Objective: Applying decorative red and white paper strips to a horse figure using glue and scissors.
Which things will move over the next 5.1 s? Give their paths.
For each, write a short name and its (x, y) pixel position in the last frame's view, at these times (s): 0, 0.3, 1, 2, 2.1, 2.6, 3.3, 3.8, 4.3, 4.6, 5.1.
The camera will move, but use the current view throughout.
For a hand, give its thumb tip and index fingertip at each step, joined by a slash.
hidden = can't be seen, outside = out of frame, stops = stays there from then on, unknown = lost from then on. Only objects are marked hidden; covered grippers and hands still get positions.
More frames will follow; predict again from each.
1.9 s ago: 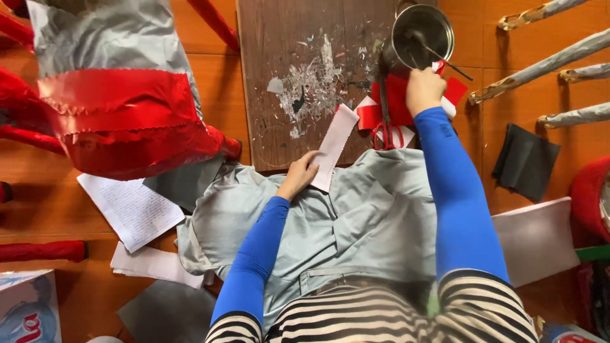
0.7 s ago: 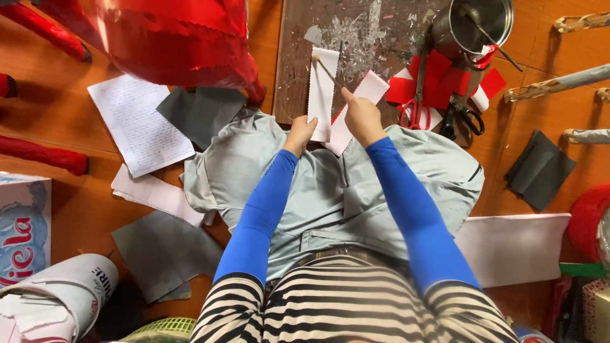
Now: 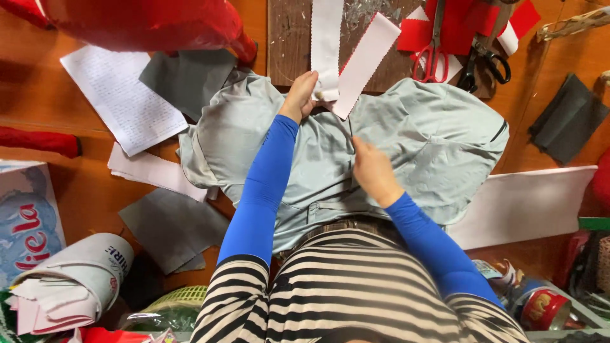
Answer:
glue brush stick: (346, 130) (350, 121) (352, 48) outside outside stops
red and white paper strip: (326, 46) (324, 47) (327, 46) (320, 62) (319, 63) (291, 79) (42, 73) outside outside outside outside
left hand: (317, 71)/(326, 72) (314, 69)/(327, 68) (318, 71)/(328, 70) (314, 81)/(326, 81) (313, 82)/(323, 81) (291, 83)/(282, 48) outside outside outside outside outside
right hand: (362, 151)/(357, 135) (371, 156)/(368, 141) (369, 92)/(360, 64) outside (418, 36)/(407, 10) (321, 71)/(321, 67) outside outside outside outside outside

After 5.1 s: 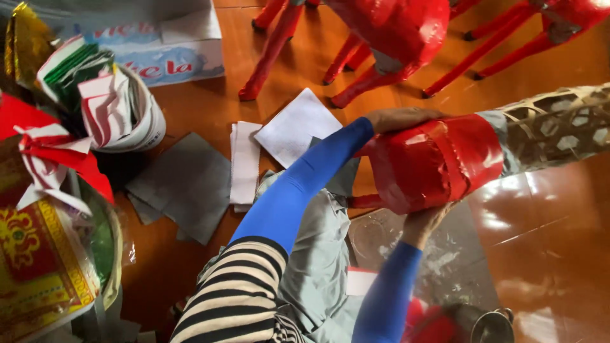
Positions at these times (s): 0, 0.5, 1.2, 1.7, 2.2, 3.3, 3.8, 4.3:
glue brush stick: outside outside outside outside outside (407, 242) (375, 280) (388, 285)
red and white paper strip: (477, 151) (462, 131) (462, 131) (462, 131) (462, 131) hidden hidden hidden
red and white paper strip: hidden hidden (387, 265) (391, 244) stops
left hand: (437, 116)/(451, 117) (382, 102)/(381, 103) (373, 252)/(373, 261) (375, 248)/(380, 247) (373, 249)/(378, 243) (369, 249)/(370, 241) (364, 245)/(367, 252) (367, 246)/(369, 252)
right hand: (455, 197)/(460, 180) (399, 231)/(396, 239) (374, 262)/(378, 256) outside outside (405, 275)/(410, 261) (369, 315)/(373, 304) (371, 323)/(381, 307)

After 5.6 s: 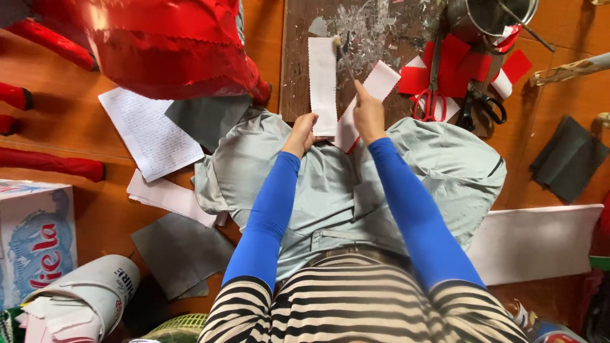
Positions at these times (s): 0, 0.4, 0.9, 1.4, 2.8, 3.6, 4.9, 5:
glue brush stick: (347, 65) (352, 144) (401, 140) outside stops
red and white paper strip: (323, 86) (321, 89) (321, 85) (327, 83) (334, 155) outside outside outside
left hand: (316, 113)/(324, 112) (315, 112)/(323, 112) (313, 112)/(320, 111) (314, 110)/(323, 107) (315, 166)/(322, 160) outside outside outside
right hand: (360, 99)/(354, 78) (375, 172)/(369, 159) (406, 162)/(401, 142) (426, 64)/(430, 55) (350, 108)/(347, 99) outside outside outside

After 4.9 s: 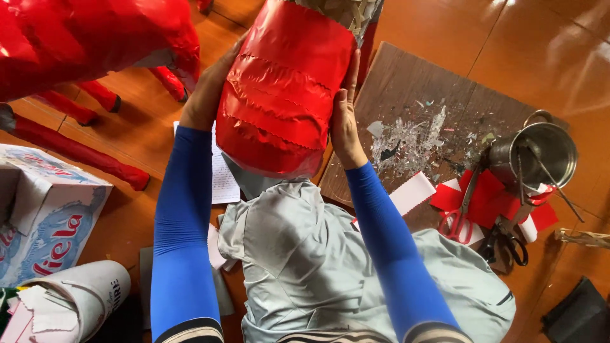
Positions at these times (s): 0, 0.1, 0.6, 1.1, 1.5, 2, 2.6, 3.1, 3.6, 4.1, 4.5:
glue brush stick: (520, 173) (520, 173) (520, 173) (520, 173) (520, 173) (557, 160) (442, 197) (380, 184) (371, 231) (387, 156) (399, 157)
red and white paper strip: (300, 36) (300, 36) (315, 76) (315, 76) (315, 76) (315, 76) (315, 76) hidden hidden hidden hidden
red and white paper strip: hidden hidden hidden (411, 194) (396, 191) (397, 189) (370, 167) (366, 173) (368, 169) (369, 166) (369, 163)
stack of white-backed paper strips: (405, 197) (405, 197) (405, 197) (413, 196) (400, 194) (401, 177) stops
red paper strip: hidden hidden hidden (372, 221) (425, 196) (411, 195) stops
left hand: (231, 55)/(245, 38) (237, 65)/(242, 38) (195, 100)/(194, 77) (368, 201)/(370, 197) (374, 201)/(375, 197) (372, 197)/(375, 188) (358, 187)/(360, 185) (355, 196)/(355, 199) (354, 185)/(359, 187) (354, 186)/(356, 187) (355, 182)/(361, 184)
right hand: (342, 88)/(360, 53) (342, 88)/(359, 53) (367, 170)/(371, 160) (389, 208)/(392, 204) (388, 210)/(401, 194) (549, 186)/(544, 185) (452, 218)/(445, 211) (390, 219)/(389, 205) (382, 264)/(381, 255) (394, 190)/(393, 173) (401, 189)/(402, 172)

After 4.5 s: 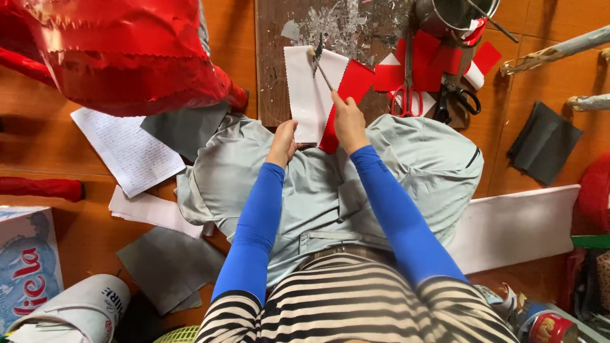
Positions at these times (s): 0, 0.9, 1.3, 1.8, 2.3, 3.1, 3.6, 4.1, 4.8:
glue brush stick: (323, 74) (512, 40) (506, 56) stops
red and white paper strip: (302, 93) (298, 98) (297, 99) (304, 104) (303, 111) (305, 111) (313, 112) (316, 108) (321, 105)
left hand: (296, 120)/(303, 120) (291, 120)/(296, 117) (288, 123)/(294, 118) (288, 124)/(293, 121) (286, 126)/(296, 124) (289, 128)/(295, 126) (304, 143)/(303, 126) (309, 144)/(310, 134) (311, 143)/(312, 138)
right hand: (340, 108)/(334, 89) (454, 64)/(484, 54) (455, 69)/(479, 65) (322, 163)/(316, 144) (323, 165)/(313, 149) (321, 163)/(319, 159) (331, 155)/(332, 148) stops

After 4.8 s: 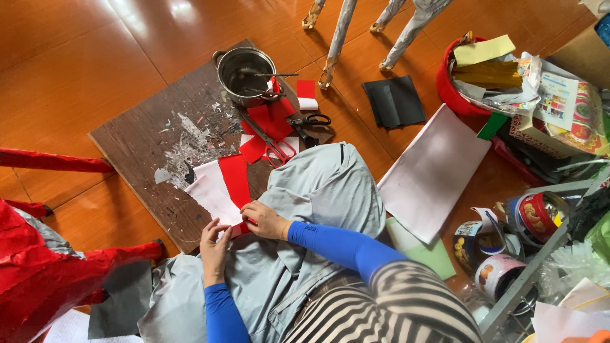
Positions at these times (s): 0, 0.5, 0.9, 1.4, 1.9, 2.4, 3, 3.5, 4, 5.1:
left hand: (231, 230)/(229, 226) (229, 229)/(228, 227) (226, 228)/(226, 226) (223, 227)/(221, 224) (213, 227)/(214, 226) (213, 226)/(213, 223) (213, 225)/(213, 222) (211, 220)/(212, 218) (215, 223)/(214, 221) (215, 225)/(214, 222)
right hand: (246, 223)/(244, 218) (246, 223)/(245, 218) (284, 107)/(287, 99) (258, 182)/(252, 176) (264, 213)/(259, 207) (263, 185)/(255, 163) outside (268, 142)/(266, 114) (263, 206)/(257, 194) (262, 205)/(258, 199)

